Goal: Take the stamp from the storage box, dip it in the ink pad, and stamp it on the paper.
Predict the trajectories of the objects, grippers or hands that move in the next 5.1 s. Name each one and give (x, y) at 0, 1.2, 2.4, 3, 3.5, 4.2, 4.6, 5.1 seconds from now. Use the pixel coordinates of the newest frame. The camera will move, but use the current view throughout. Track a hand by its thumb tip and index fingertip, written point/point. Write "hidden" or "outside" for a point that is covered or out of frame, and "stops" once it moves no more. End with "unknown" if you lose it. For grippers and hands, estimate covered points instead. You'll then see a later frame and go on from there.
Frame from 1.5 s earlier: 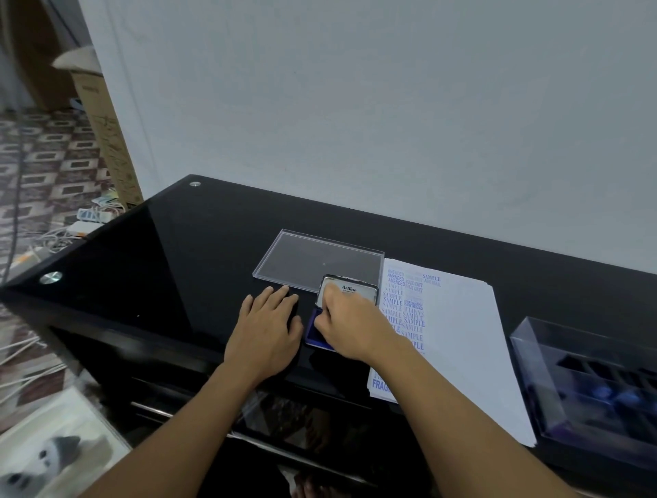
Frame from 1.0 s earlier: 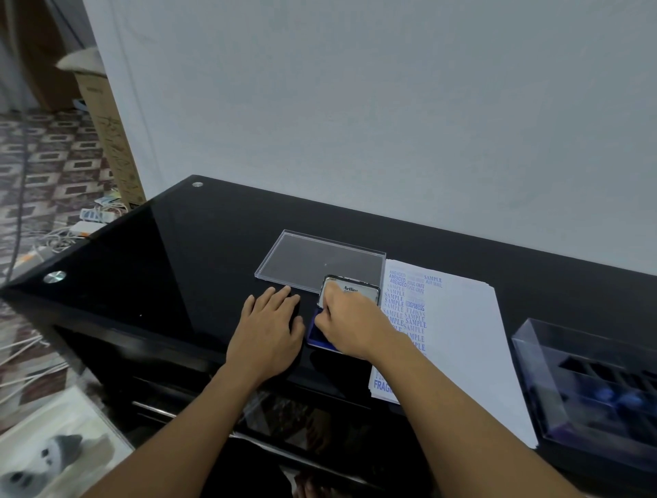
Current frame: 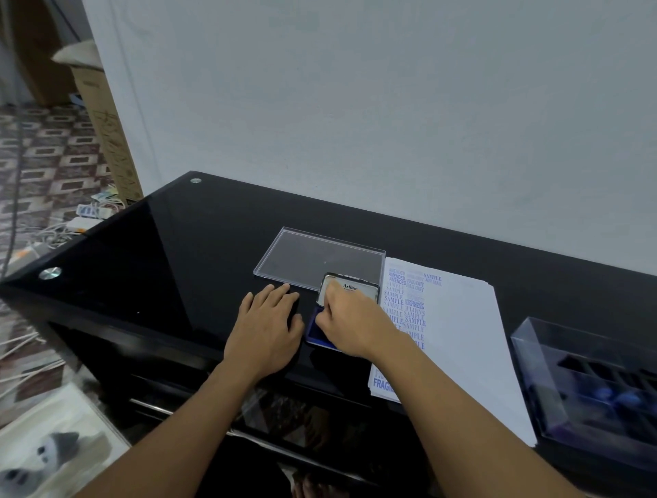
rubber stamp with light blue handle: hidden hidden (353, 295) (452, 266) (445, 275) (437, 278) (433, 282) (429, 283)
left hand: (297, 311)/(295, 287) (298, 311)/(295, 288) (330, 260)/(328, 233) (411, 246)/(409, 226) (409, 261)/(407, 244) (403, 274)/(401, 272) stops
right hand: (324, 308)/(332, 307) (324, 308)/(333, 307) (353, 285)/(358, 288) (450, 255)/(452, 260) (445, 265)/(446, 270) (435, 268)/(440, 273) (434, 271)/(442, 277) (431, 273)/(441, 277)

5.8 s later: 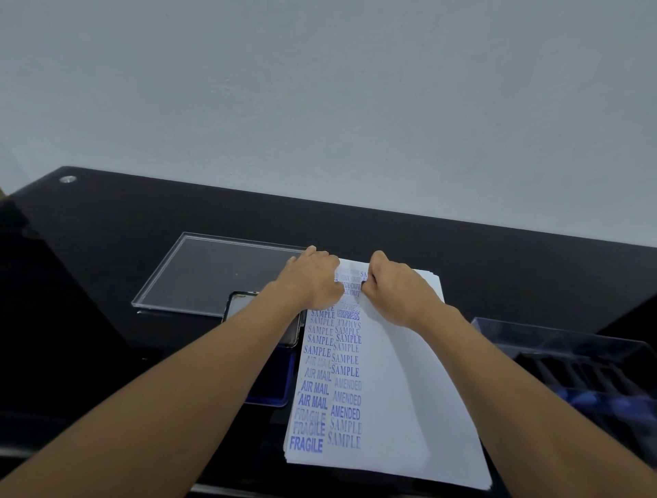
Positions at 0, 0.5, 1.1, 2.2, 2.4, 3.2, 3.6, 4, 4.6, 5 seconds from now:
rubber stamp with light blue handle: (364, 285) (365, 284) (365, 285) (365, 284) (367, 285) (418, 278) (417, 316) (368, 341) (277, 351) (258, 354)
left hand: (338, 280)/(334, 268) (338, 281)/(334, 271) (338, 282)/(335, 268) (336, 280)/(333, 263) (332, 266)/(330, 241) (313, 268)/(311, 229) (308, 301)/(308, 269) (276, 317)/(275, 274) (187, 355)/(201, 330) (180, 356)/(199, 332)
right hand: (365, 275)/(376, 279) (368, 273)/(379, 275) (367, 272)/(377, 275) (367, 272)/(375, 275) (368, 273)/(375, 275) (421, 261)/(421, 263) (425, 299)/(425, 303) (372, 315)/(369, 326) (262, 352)/(278, 353) (243, 354)/(260, 352)

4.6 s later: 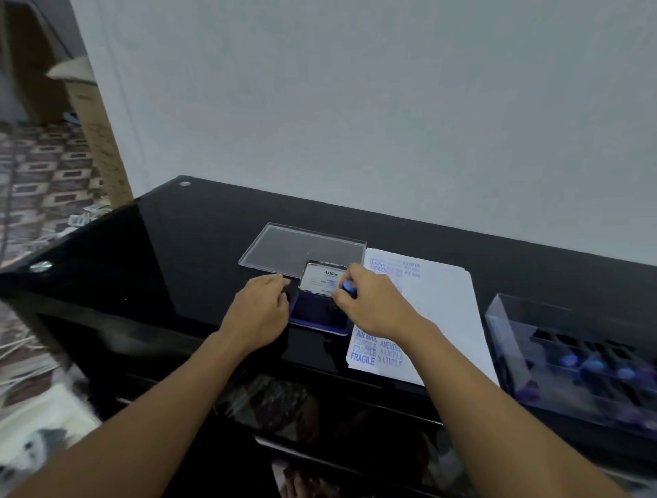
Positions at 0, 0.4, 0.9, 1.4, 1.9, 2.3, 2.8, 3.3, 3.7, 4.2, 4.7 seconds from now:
rubber stamp with light blue handle: (347, 289) (332, 292) hidden hidden hidden hidden hidden hidden hidden hidden hidden
right hand: (337, 287)/(347, 291) (323, 290)/(333, 292) (320, 291)/(331, 296) stops

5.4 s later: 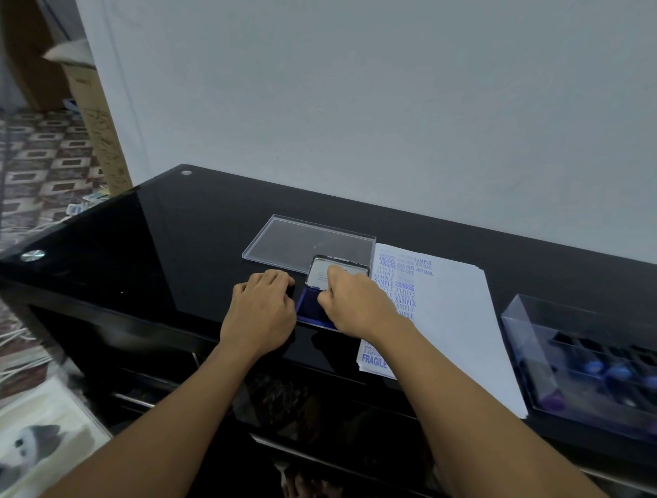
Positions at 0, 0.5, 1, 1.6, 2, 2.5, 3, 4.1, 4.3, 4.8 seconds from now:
rubber stamp with light blue handle: hidden hidden hidden hidden hidden hidden (370, 277) (429, 265) (428, 266) (420, 271)
left hand: (284, 292)/(292, 283) (284, 294)/(292, 283) (282, 291)/(291, 280) (288, 287)/(295, 275) (290, 282)/(298, 271) (295, 276)/(304, 262) (328, 244)/(336, 229) (397, 252)/(398, 244) (397, 254)/(398, 245) (393, 263)/(390, 257)
right hand: (330, 288)/(339, 293) (332, 290)/(341, 296) (332, 291)/(341, 296) (332, 292)/(341, 297) (330, 290)/(340, 294) (332, 289)/(341, 294) (374, 264)/(378, 270) (426, 254)/(432, 259) (424, 256)/(432, 260) (424, 259)/(430, 262)

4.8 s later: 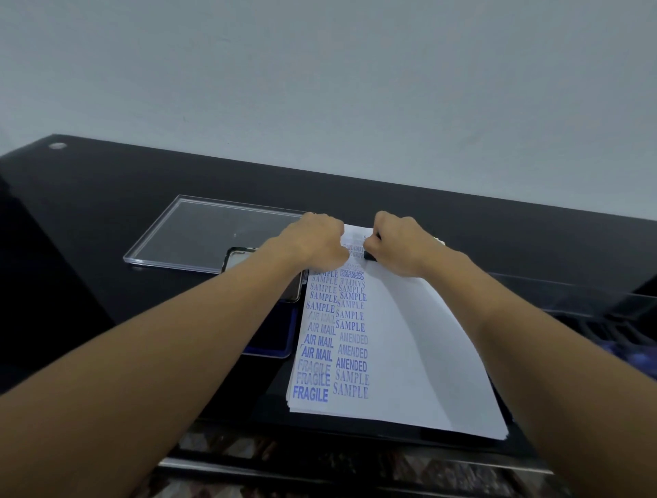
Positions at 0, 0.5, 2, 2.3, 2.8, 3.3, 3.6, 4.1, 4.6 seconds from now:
rubber stamp with light blue handle: (371, 253) (370, 255) (368, 255) (368, 255) (369, 255) (369, 254) (367, 255) (367, 255) (381, 236)
left hand: (337, 246)/(334, 237) (337, 248)/(334, 238) (338, 248)/(335, 237) (337, 249)/(334, 236) (337, 248)/(336, 237) (339, 248)/(336, 237) (339, 248)/(336, 237) (344, 232)/(340, 220) (354, 204)/(351, 184)
right hand: (374, 237)/(382, 241) (373, 238)/(382, 242) (373, 238)/(382, 241) (373, 238)/(382, 241) (373, 236)/(382, 239) (373, 236)/(383, 239) (374, 238)/(383, 241) (374, 237)/(382, 242) (385, 219)/(391, 228)

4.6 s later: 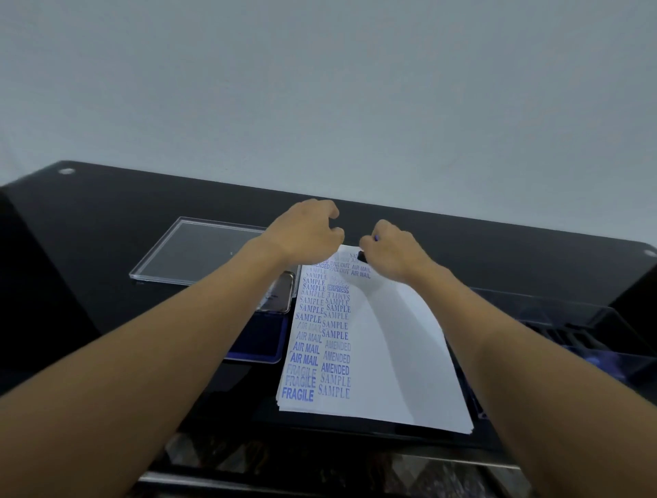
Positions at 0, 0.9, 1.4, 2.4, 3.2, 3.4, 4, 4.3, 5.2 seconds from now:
rubber stamp with light blue handle: (364, 254) (444, 266) (526, 314) (519, 383) (521, 404) stops
rubber stamp with dark blue handle: hidden hidden (533, 347) (533, 347) (533, 347) (533, 347) (526, 353) (509, 338) (450, 285)
left hand: (339, 225)/(337, 208) (354, 229)/(349, 205) (406, 279)/(400, 253) (497, 363)/(487, 331) (518, 334)/(508, 301) (510, 327)/(501, 306) (499, 326)/(485, 311) (497, 316)/(483, 301) (352, 280)/(349, 254)
right hand: (367, 239)/(373, 247) (448, 247)/(454, 259) (521, 292)/(509, 302) (526, 375)/(525, 381) (562, 311)/(552, 324) (546, 316)/(529, 330) (512, 326)/(529, 350) (516, 323)/(513, 323) (458, 276)/(460, 284)

